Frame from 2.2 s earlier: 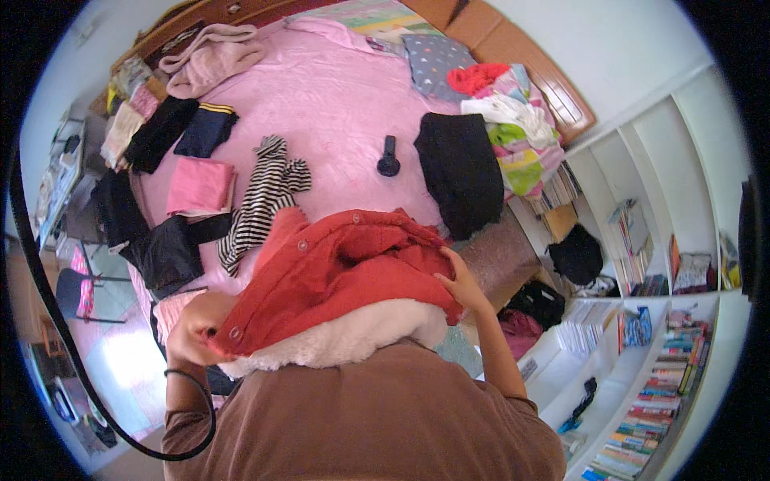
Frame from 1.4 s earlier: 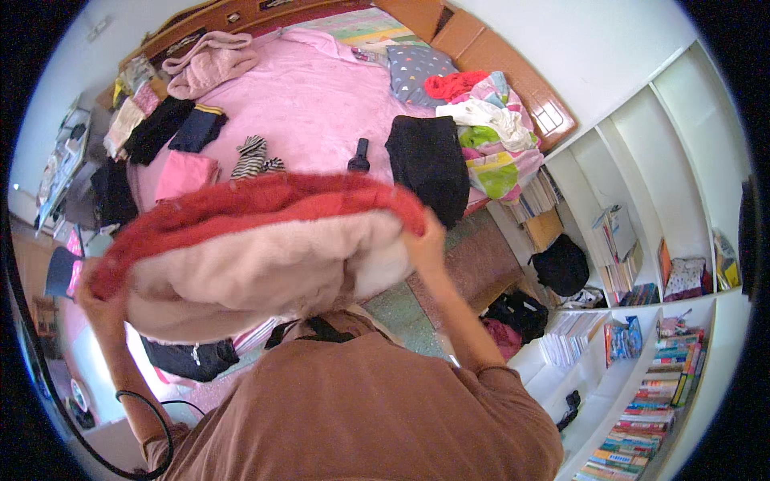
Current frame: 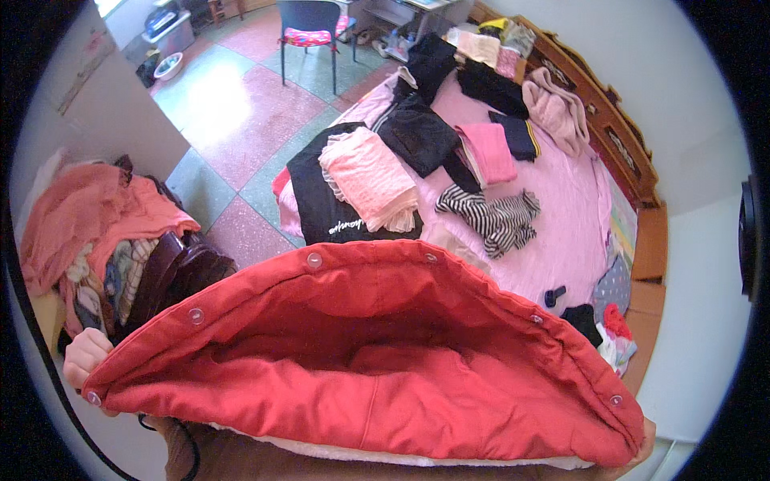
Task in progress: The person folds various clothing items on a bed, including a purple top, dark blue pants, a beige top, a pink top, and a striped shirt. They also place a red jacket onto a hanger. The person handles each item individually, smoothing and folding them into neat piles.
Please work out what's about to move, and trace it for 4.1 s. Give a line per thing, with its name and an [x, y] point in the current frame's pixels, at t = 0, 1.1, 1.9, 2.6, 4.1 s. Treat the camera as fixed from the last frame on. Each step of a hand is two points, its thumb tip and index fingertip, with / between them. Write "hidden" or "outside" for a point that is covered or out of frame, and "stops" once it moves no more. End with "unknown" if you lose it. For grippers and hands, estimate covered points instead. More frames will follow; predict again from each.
red jacket with white fleece lining: [367, 367] [465, 261] [481, 261] stops
left hand: [120, 411]/[103, 387] [405, 208]/[397, 201] [319, 269]/[316, 261] [220, 143]/[222, 139] [308, 4]/[306, 4]
right hand: [625, 417]/[632, 408] [559, 294]/[570, 278] [441, 319]/[383, 340] [160, 17]/[145, 21] outside

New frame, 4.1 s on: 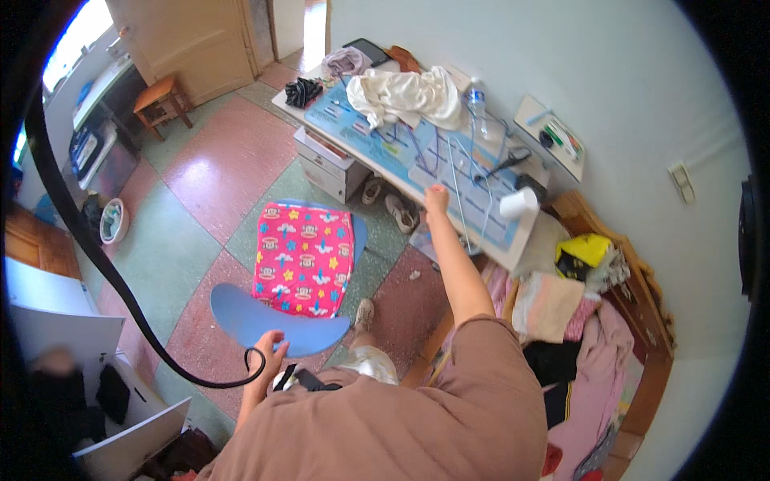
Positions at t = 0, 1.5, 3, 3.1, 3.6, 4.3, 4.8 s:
red jacket with white fleece lining: [549, 461] [549, 461] [549, 461] [549, 461] outside outside outside
purple clothes hanger: [426, 150] [395, 347] outside outside outside outside outside
left hand: [286, 347]/[280, 339] [343, 336]/[364, 347] outside outside outside outside outside
right hand: [418, 191]/[422, 189] [390, 457]/[383, 450] outside outside outside outside outside

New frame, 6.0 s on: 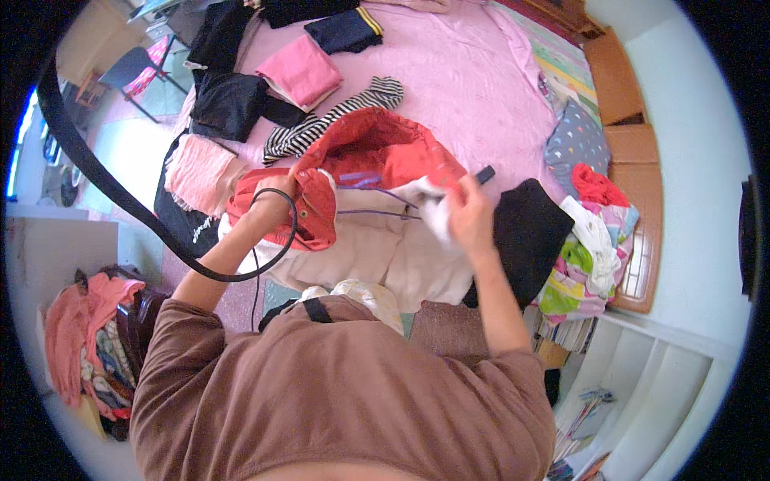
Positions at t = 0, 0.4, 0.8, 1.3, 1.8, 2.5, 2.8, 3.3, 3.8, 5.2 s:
red jacket with white fleece lining: [361, 204] [323, 229] [317, 309] [363, 209] [364, 203] [342, 218] [356, 215] [356, 224] stops
purple clothes hanger: [367, 196] [318, 169] [370, 243] [457, 19] [396, 119] [383, 120] [391, 129] [390, 127] [383, 128] [386, 110]
left hand: [289, 198]/[290, 172] [220, 184]/[220, 162] [200, 281]/[193, 256] [320, 72]/[313, 43] [261, 244]/[266, 255] [301, 294]/[300, 288] [310, 305]/[309, 296] [342, 302]/[345, 295] [344, 309]/[339, 304] [343, 307]/[340, 310]
right hand: [447, 189]/[454, 189] [400, 324]/[403, 322] [378, 480]/[420, 455] [416, 89]/[469, 56] [419, 277]/[423, 284] [392, 294]/[405, 278] [370, 322]/[375, 318] [357, 333]/[358, 330] [345, 297]/[344, 295] [347, 302]/[348, 300]

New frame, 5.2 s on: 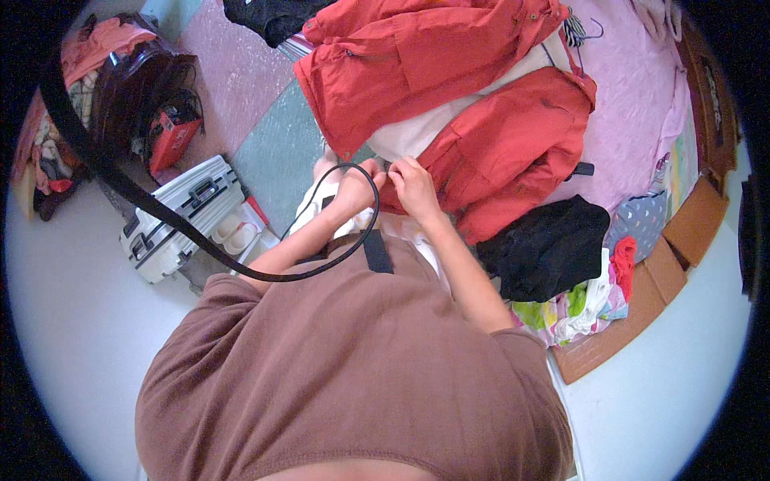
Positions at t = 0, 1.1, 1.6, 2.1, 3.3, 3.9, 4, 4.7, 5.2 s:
red jacket with white fleece lining: [451, 102] [452, 107] [449, 109] [447, 103] [449, 104] [445, 104] [449, 105] [459, 116] [456, 116]
left hand: [383, 174]/[375, 175] [386, 183]/[388, 181] [350, 169]/[352, 165] [334, 145]/[317, 120] [386, 187]/[387, 182] [400, 180]/[399, 185] [400, 176]/[399, 185] [388, 181]/[387, 186] [379, 179]/[374, 182]
right hand: [394, 172]/[396, 171] [394, 184]/[396, 174] [398, 182]/[395, 175] [398, 189]/[398, 183] [398, 194]/[397, 189] [410, 200]/[413, 196] [408, 198]/[412, 194] [417, 197]/[421, 195] [403, 187]/[408, 183]

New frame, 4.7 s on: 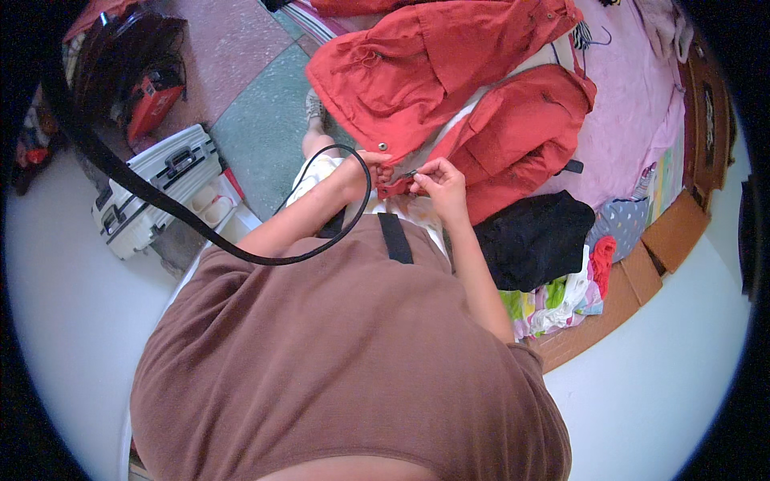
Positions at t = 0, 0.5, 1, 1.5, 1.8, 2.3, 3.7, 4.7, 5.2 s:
red jacket with white fleece lining: [463, 99] [461, 98] [464, 100] [467, 100] [466, 98] [466, 97] [474, 82] [457, 70] [456, 76]
left hand: [386, 155]/[384, 160] [376, 153]/[371, 155] [390, 143]/[383, 156] [397, 146]/[399, 148] [397, 149]/[399, 155] [394, 152]/[394, 150] [366, 186]/[366, 179] [363, 108]/[360, 90] [355, 104]/[353, 96]
right hand: [415, 175]/[419, 172] [401, 163]/[407, 160] [398, 161]/[405, 159] [401, 160]/[410, 162] [401, 159]/[409, 160] [404, 153]/[413, 148] [592, 68]/[596, 67] [396, 104]/[397, 93] [385, 109]/[390, 107]

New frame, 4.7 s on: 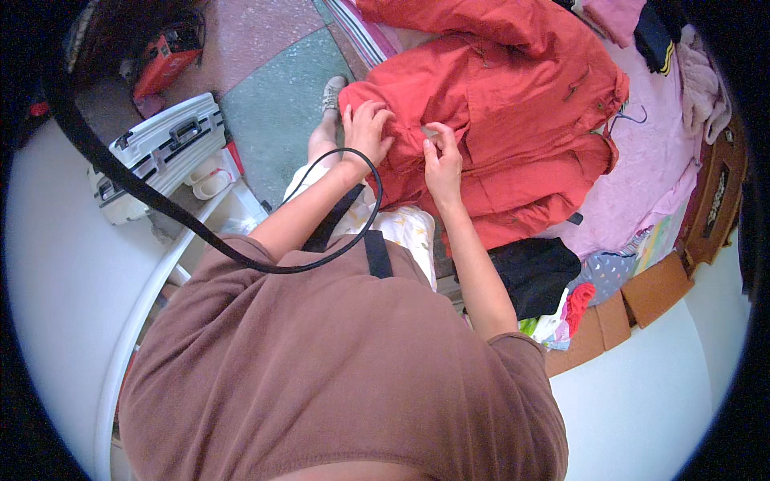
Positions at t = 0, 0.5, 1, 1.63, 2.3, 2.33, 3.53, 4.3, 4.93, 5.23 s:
red jacket with white fleece lining: [493, 120] [490, 123] [486, 122] [488, 116] [488, 121] [489, 120] [512, 113] hidden hidden hidden
left hand: [388, 132]/[389, 114] [380, 126]/[381, 118] [361, 102]/[361, 92] [380, 98]/[382, 96] [389, 93]/[383, 98] [388, 93]/[382, 98] [396, 109]/[393, 98] [151, 67]/[164, 57] unknown
right hand: [424, 142]/[428, 130] [410, 140]/[415, 137] [401, 96]/[404, 94] [399, 88]/[404, 89] [469, 108]/[473, 102] [476, 117]/[480, 110] [597, 140]/[600, 141] unknown

